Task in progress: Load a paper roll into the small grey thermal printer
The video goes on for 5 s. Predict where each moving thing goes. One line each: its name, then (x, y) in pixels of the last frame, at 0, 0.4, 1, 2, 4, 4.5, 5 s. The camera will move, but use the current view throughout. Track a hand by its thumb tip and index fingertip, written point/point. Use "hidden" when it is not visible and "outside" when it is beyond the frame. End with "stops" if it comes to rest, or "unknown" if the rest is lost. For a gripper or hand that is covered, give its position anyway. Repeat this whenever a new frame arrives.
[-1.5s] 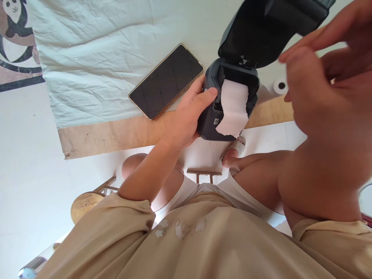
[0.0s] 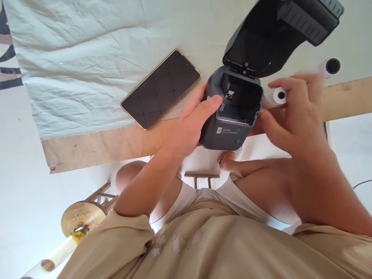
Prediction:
small grey thermal printer: (231, 109) (229, 110) (227, 113) (232, 113) (233, 112) (232, 120) (226, 103)
white paper roll with narrow core: (277, 97) (289, 83) (250, 92) (236, 122) (240, 114) (240, 124) (320, 70)
left hand: (221, 86)/(228, 89) (220, 89)/(227, 91) (223, 103)/(224, 86) (236, 132)/(217, 77) (226, 102)/(224, 81) (233, 110)/(232, 86) (218, 87)/(213, 74)
right hand: (260, 118)/(266, 88) (267, 109)/(305, 61) (248, 103)/(262, 104) (318, 68)/(328, 11) unknown

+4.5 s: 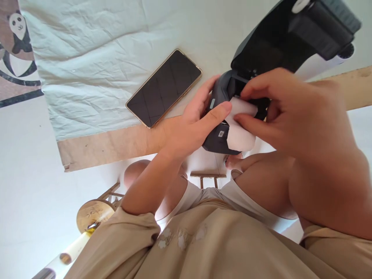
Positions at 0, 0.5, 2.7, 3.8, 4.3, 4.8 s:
small grey thermal printer: (234, 113) (226, 97) (230, 102) (241, 107) (244, 107) (245, 104)
white paper roll with wide core: (345, 52) hidden (231, 106) (236, 143) (244, 144) (243, 138)
white paper roll with narrow core: (242, 118) (329, 53) (276, 76) hidden hidden hidden
left hand: (233, 102)/(232, 79) (216, 79)/(212, 68) (232, 109)/(224, 73) unknown
right hand: (240, 117)/(247, 105) (297, 68)/(299, 56) (233, 130)/(238, 133) (243, 125)/(252, 76) (239, 123)/(254, 73) (244, 115)/(256, 69)

